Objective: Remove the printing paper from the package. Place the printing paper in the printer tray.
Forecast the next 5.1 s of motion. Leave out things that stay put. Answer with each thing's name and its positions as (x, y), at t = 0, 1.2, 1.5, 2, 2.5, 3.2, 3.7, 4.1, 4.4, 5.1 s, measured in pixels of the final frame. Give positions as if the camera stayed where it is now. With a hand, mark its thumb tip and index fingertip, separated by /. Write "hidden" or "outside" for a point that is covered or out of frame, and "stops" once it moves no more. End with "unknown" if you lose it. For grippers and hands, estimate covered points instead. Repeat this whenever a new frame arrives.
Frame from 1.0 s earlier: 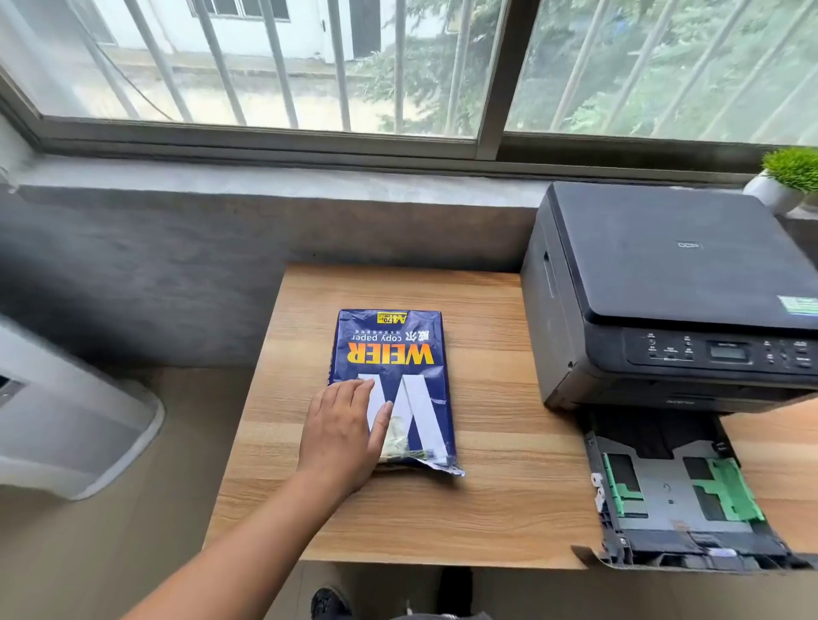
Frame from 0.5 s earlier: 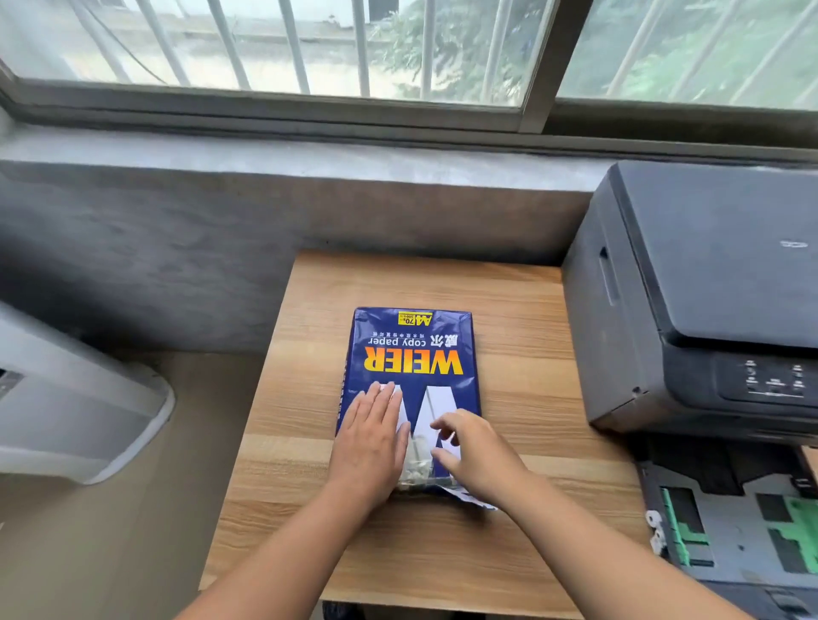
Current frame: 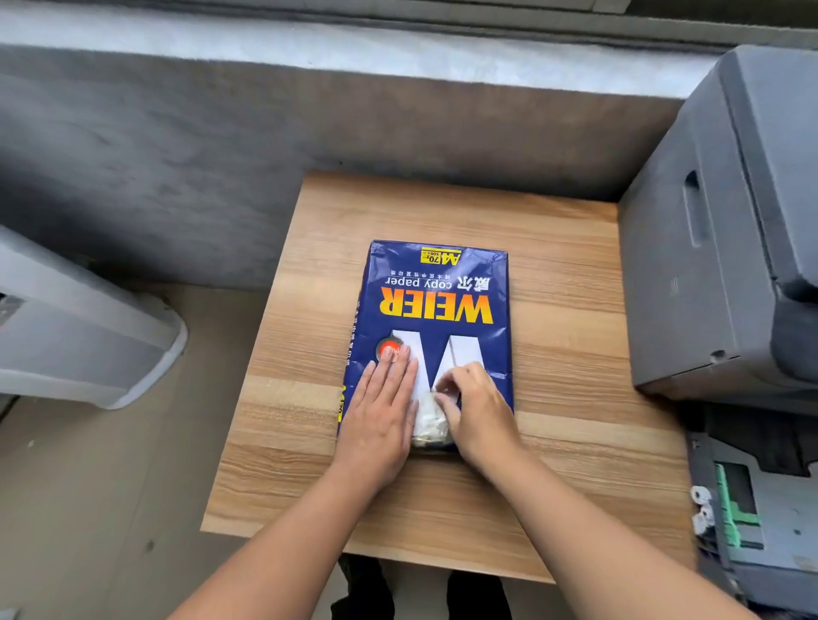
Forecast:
stack of white printing paper: hidden hidden hidden (464, 458) (442, 490) (435, 527) (448, 565) (524, 602) (621, 519) outside
left hand: (412, 399)/(410, 359) (407, 413)/(398, 370) (409, 414)/(398, 370) (408, 409)/(400, 365) (409, 411)/(399, 367) (400, 419)/(389, 374) (402, 420)/(392, 376) (413, 430)/(392, 386) (538, 500)/(490, 423) (812, 618)/(756, 525)
right hand: (438, 396)/(441, 393) (488, 464)/(500, 448) (493, 459)/(497, 449) (482, 464)/(495, 451) (480, 475)/(473, 462) (504, 536)/(491, 531) (510, 569)/(491, 540) outside/(587, 591) (691, 508)/(700, 445) outside

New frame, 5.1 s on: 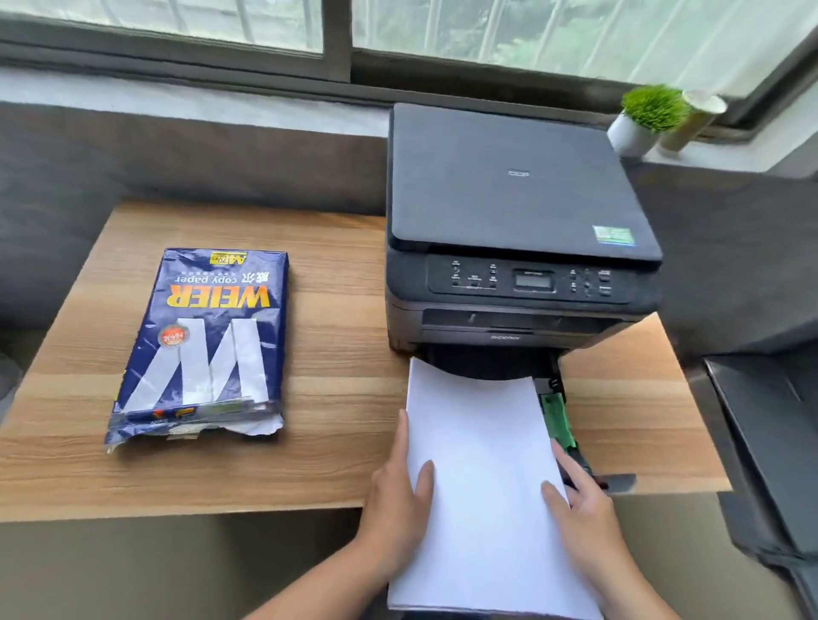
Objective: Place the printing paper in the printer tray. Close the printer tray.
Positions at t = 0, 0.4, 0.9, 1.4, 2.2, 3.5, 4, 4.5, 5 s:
stack of white printing paper: (483, 486) (522, 439) (525, 437) (506, 396) (503, 396) (503, 396) (503, 396) (503, 396) (500, 372)
black printer paper tray with green guides: (560, 428) (560, 428) (560, 428) (560, 428) (560, 428) (560, 428) (560, 428) (472, 434) (469, 405)
left hand: (431, 462)/(400, 406) (481, 422)/(446, 384) (488, 427)/(449, 405) (471, 435)/(448, 411) (457, 420)/(444, 405) (466, 423)/(447, 400) (508, 533)/(502, 529) (491, 539)/(484, 510) (486, 481)/(477, 451)
right hand: (543, 492)/(543, 444) (571, 441)/(565, 404) (573, 434)/(567, 404) (549, 377)/(560, 381) (564, 421)/(568, 422) (561, 422)/(561, 423) (581, 515)/(575, 503) (571, 530)/(557, 504) (557, 482)/(546, 450)

